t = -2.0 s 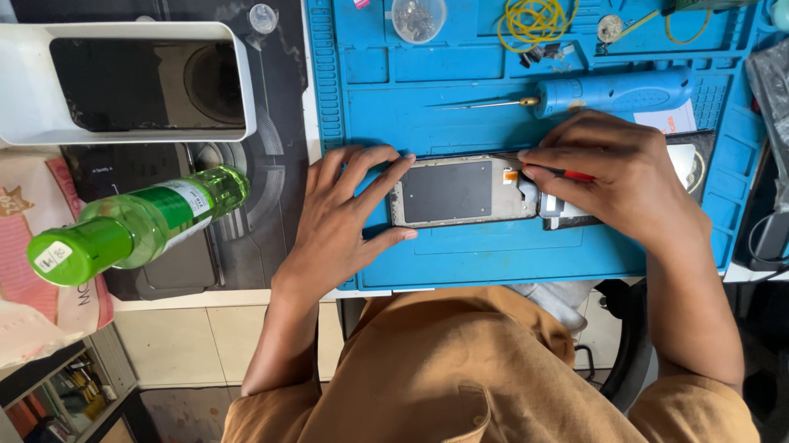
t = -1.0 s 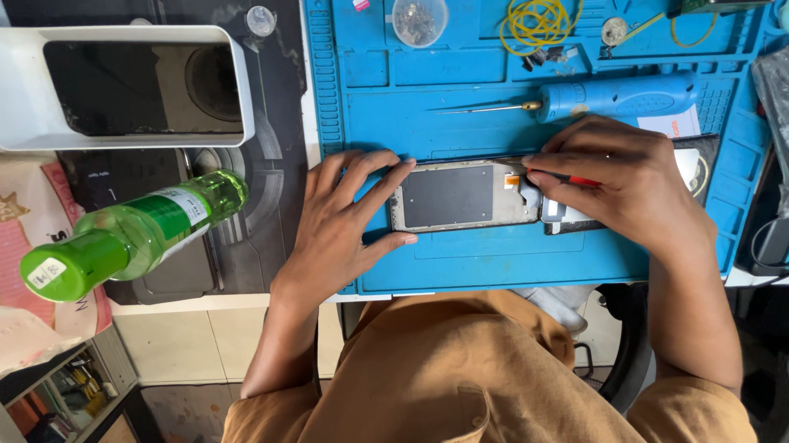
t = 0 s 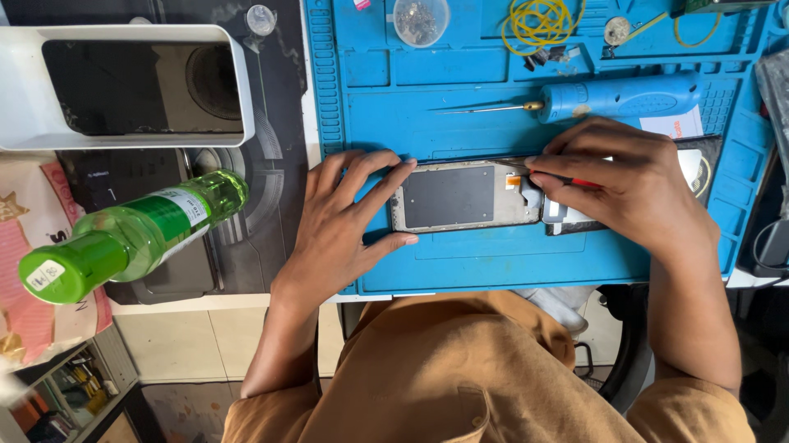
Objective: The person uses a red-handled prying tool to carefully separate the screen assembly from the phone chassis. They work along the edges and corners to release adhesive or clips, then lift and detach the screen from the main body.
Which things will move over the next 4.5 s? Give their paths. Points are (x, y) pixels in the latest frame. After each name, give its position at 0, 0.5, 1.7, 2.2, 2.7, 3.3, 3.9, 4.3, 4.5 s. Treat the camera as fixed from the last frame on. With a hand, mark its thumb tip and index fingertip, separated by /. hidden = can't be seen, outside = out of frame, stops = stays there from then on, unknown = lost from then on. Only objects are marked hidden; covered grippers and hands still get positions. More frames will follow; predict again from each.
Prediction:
red-handled prying tool: (562, 180) (563, 179) (553, 179) (564, 180) (489, 219) (490, 220) (496, 223) (519, 215) (506, 224)
right hand: (537, 184)/(534, 161) (540, 185)/(536, 160) (527, 188)/(524, 163) (535, 177)/(536, 155) (485, 225)/(486, 194) (485, 223)/(485, 194) (491, 225)/(488, 192) (508, 212)/(511, 184) (499, 221)/(503, 194)

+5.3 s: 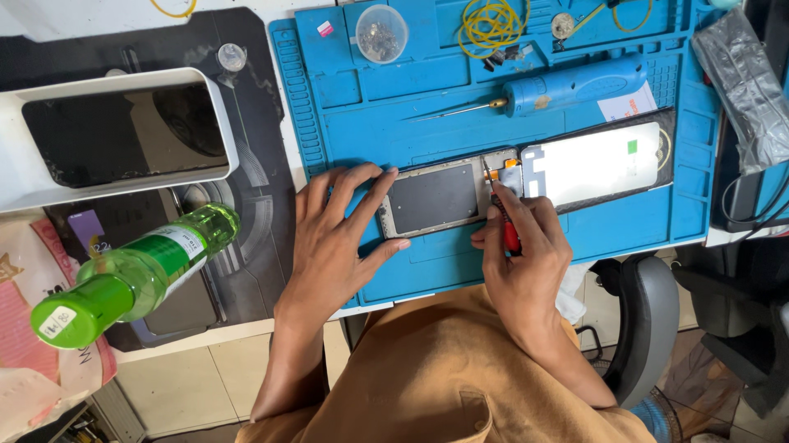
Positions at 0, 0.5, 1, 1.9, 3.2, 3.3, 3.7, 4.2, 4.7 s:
red-handled prying tool: (503, 210) (506, 209) (508, 209) (534, 208) stops
right hand: (495, 211)/(493, 186) (496, 211)/(496, 186) (498, 209)/(498, 185) (525, 203)/(526, 178) (519, 209)/(516, 183) (522, 205)/(519, 180) stops

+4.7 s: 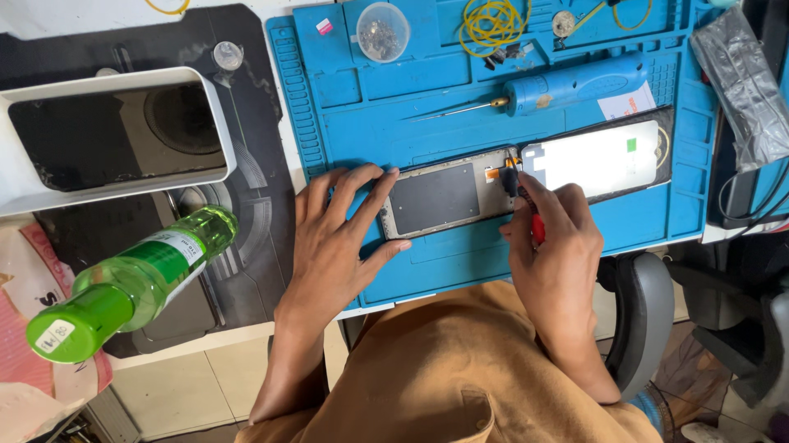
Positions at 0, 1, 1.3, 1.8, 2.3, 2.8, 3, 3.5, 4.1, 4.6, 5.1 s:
red-handled prying tool: (530, 204) (630, 157) (595, 167) (577, 162) (580, 161) (567, 159) (555, 155) (565, 154) (558, 156) stops
left hand: (408, 245)/(393, 173) (409, 247)/(397, 174) (411, 245)/(400, 173) (411, 245)/(400, 175) (411, 243)/(400, 172) (412, 241)/(402, 171) (412, 240)/(402, 169) (412, 238)/(404, 167) (414, 242)/(405, 171) (415, 245)/(410, 171) (445, 244)/(420, 168)
right hand: (520, 203)/(522, 176) (608, 154)/(588, 131) (585, 167)/(564, 154) (567, 175)/(553, 158) (571, 173)/(555, 155) (563, 177)/(541, 156) (552, 179)/(528, 155) (560, 174)/(540, 153) (549, 179)/(532, 155) (558, 188)/(532, 160) (556, 186)/(530, 161)

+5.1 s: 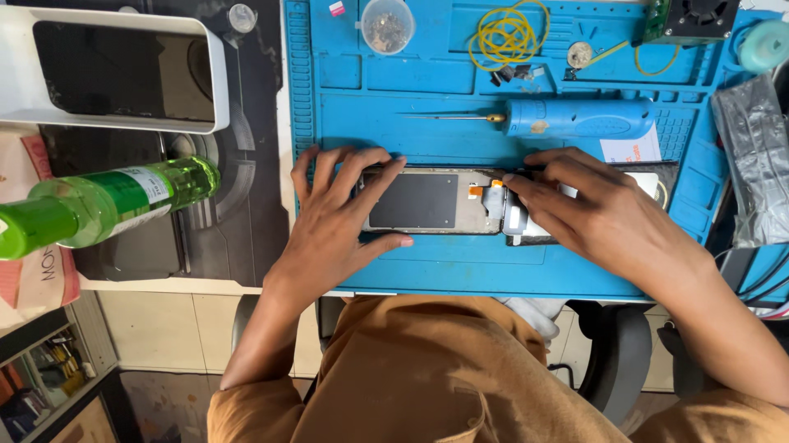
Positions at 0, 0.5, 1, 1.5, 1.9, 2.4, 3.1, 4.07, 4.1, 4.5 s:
right hand: (535, 211)/(510, 180) (533, 210)/(512, 179) (530, 209)/(508, 176) (537, 210)/(502, 177) (513, 203)/(486, 176) (526, 204)/(509, 178) (524, 204)/(507, 177) (512, 203)/(490, 176) stops

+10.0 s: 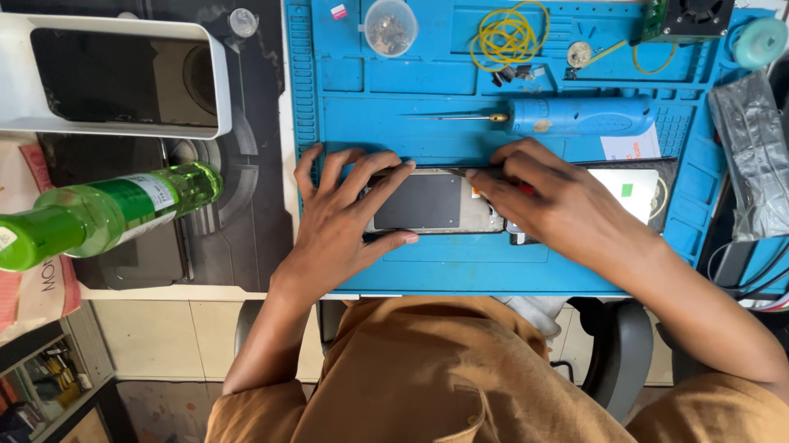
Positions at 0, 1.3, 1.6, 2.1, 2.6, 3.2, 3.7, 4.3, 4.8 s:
red-handled prying tool: (508, 183) (478, 174) (421, 173) (445, 178) (510, 177) (558, 177) (546, 174) (547, 175) (514, 173)
left hand: (416, 241)/(408, 167) (385, 245)/(344, 135) (384, 243)/(342, 137) (385, 244)/(347, 141) (388, 241)/(371, 158) (391, 240)/(384, 162) stops
right hand: (493, 204)/(472, 177) (467, 197)/(439, 171) (421, 196)/(390, 171) (442, 199)/(412, 174) (494, 199)/(473, 172) (544, 194)/(530, 172) (531, 198)/(517, 172) (533, 200)/(518, 174) (502, 202)/(486, 173)

